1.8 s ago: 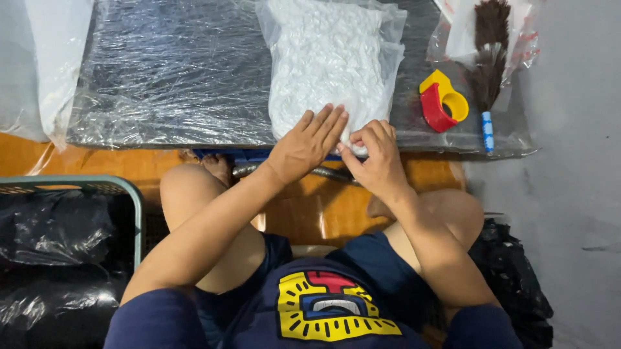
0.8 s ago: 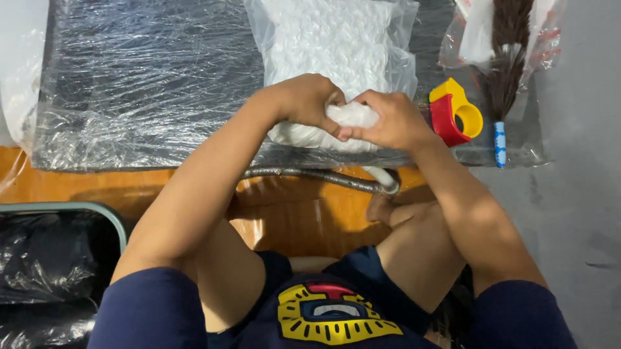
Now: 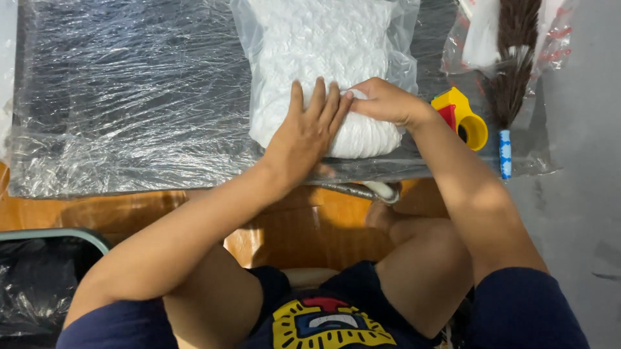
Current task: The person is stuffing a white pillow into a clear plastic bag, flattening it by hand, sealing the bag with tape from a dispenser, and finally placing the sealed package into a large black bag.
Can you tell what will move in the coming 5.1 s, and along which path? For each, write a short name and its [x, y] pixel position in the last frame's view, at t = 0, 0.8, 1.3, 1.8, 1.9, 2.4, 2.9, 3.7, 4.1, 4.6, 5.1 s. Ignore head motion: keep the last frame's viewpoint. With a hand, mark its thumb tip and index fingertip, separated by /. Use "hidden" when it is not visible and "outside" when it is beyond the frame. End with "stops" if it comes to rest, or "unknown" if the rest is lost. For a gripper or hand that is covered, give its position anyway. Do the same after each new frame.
white pillow in clear plastic bag: [328, 73] [326, 63] [326, 54] [330, 50] [330, 49] [324, 67] [321, 126] [324, 97] [323, 95] [323, 83] [323, 68]
left hand: [338, 172]/[350, 90] [330, 151]/[345, 80] [336, 121]/[332, 79] [343, 122]/[316, 66] [340, 118]/[315, 70] [338, 146]/[321, 98] [344, 185]/[315, 138] [348, 89]/[312, 94] [358, 127]/[323, 79] [360, 83]/[318, 63] [353, 9]/[327, 14]
right hand: [345, 102]/[345, 113] [358, 136]/[362, 72] [347, 126]/[347, 64] [347, 116]/[348, 59] [343, 118]/[349, 56] [350, 156]/[352, 87] [347, 195]/[347, 127] [344, 107]/[338, 89] [343, 96]/[345, 77] [339, 39]/[342, 52] [332, 18]/[329, 9]

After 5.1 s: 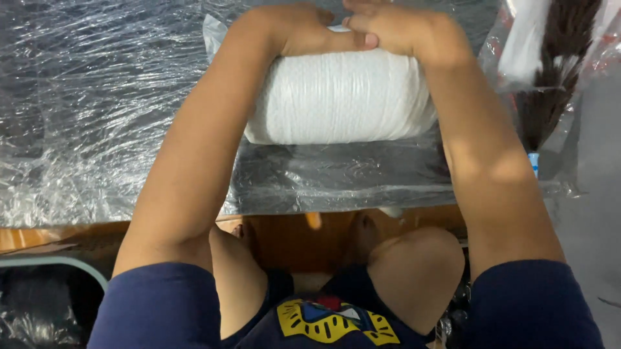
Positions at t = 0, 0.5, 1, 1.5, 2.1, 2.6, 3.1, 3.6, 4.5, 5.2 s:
white pillow in clear plastic bag: [335, 87] [336, 82] [330, 109] [344, 138] [341, 150] [348, 162] [353, 169] [354, 131] [363, 151] [358, 144]
left hand: [377, 41]/[342, 24] [374, 20]/[322, 29] [373, 112]/[327, 73] [356, 191]/[357, 68] [350, 196]/[340, 115] [345, 209]/[343, 113] [346, 215]/[341, 130] [348, 180]/[368, 140] [335, 167]/[375, 156] [341, 192]/[375, 154]
right hand: [348, 25]/[344, 6] [354, 36]/[353, 41] [350, 58]/[353, 68] [363, 138]/[367, 117] [353, 141]/[359, 80] [351, 212]/[366, 130] [349, 216]/[374, 158] [358, 178]/[381, 145] [368, 200]/[395, 169] [393, 153]/[406, 150]

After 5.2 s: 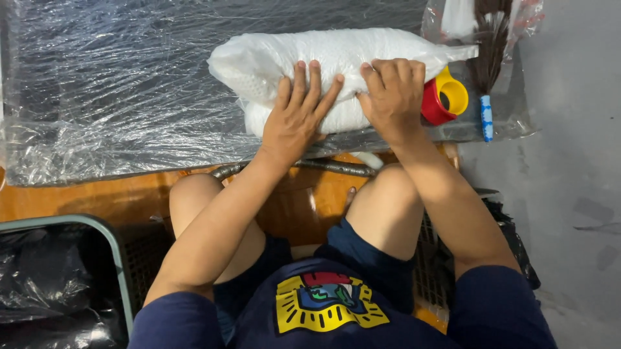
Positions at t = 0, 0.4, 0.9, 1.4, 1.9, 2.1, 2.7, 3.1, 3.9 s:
left hand: [321, 135]/[341, 77] [315, 104]/[340, 82] [317, 106]/[342, 82] [311, 104]/[333, 78] [315, 105]/[337, 86] [314, 105]/[340, 86] [321, 109]/[336, 87] [324, 107]/[349, 80] [329, 109]/[356, 89]
right hand: [358, 86]/[365, 68] [356, 96]/[364, 73] [337, 104]/[352, 48] [345, 84]/[350, 56] [385, 77]/[367, 61] [385, 81]/[366, 64] [328, 140]/[360, 80] [333, 131]/[358, 82] [332, 132]/[363, 84]

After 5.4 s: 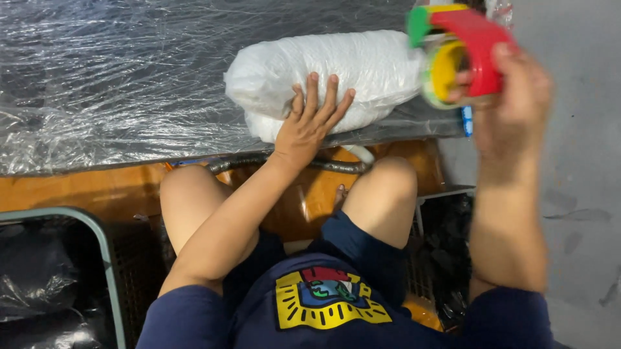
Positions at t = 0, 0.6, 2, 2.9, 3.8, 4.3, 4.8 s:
white pillow in clear plastic bag: [325, 82] [312, 84] [317, 78] [320, 68] [321, 89] [318, 97] [325, 78]
red and yellow tape dispenser: [462, 55] [368, 58] [353, 74] [357, 179] [345, 178] [337, 207] [445, 90]
left hand: [322, 106]/[353, 93] [329, 111]/[354, 92] [322, 96]/[333, 70] [322, 111]/[325, 53] [337, 145]/[334, 80] [334, 133]/[333, 78] [336, 132]/[329, 71]
right hand: [502, 52]/[484, 43] [391, 40]/[382, 48] [367, 67]/[361, 76] [363, 197]/[365, 183] [349, 191]/[344, 189] [349, 210]/[347, 212] [432, 110]/[445, 113]

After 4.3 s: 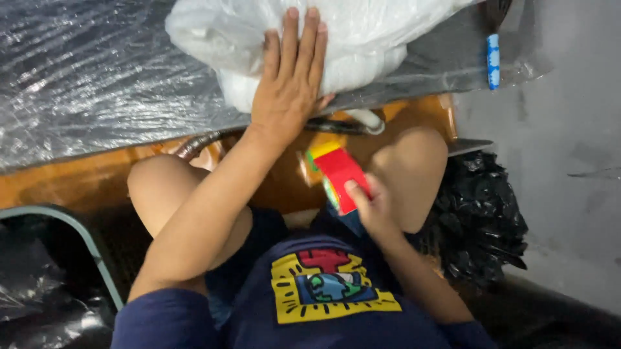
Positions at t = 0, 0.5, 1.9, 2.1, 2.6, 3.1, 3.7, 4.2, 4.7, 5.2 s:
white pillow in clear plastic bag: [306, 44] [314, 16] [310, 12] [312, 10] [308, 19] [316, 49] [302, 42] [288, 42] [294, 61] [294, 61]
red and yellow tape dispenser: [338, 174] [469, 19] [473, 11] stops
left hand: [329, 89]/[324, 16] [331, 89]/[317, 6] [335, 83]/[312, 3] [331, 84]/[337, 12] [285, 47]/[339, 25] [253, 62]/[256, 51] [272, 32]/[274, 34] [290, 25]/outside unknown
right hand: [351, 179]/[349, 180] [451, 48]/[467, 51] outside outside outside outside/[361, 10] outside/[329, 3] [362, 44]/[363, 19] [496, 221]/[517, 204] [539, 219]/[538, 214]

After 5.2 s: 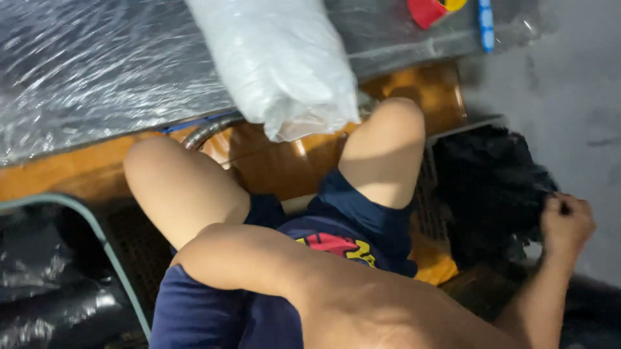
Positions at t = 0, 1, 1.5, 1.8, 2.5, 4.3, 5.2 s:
large black plastic bag: [505, 189] [578, 97] [501, 59] [496, 110] [489, 177] outside outside
left hand: [448, 286]/[482, 261] [380, 163]/[373, 178] [381, 154]/[373, 167] [386, 150]/[377, 163] [381, 162]/[374, 173] outside outside
right hand: [557, 198]/[557, 192] outside [543, 16]/[545, 19] unknown

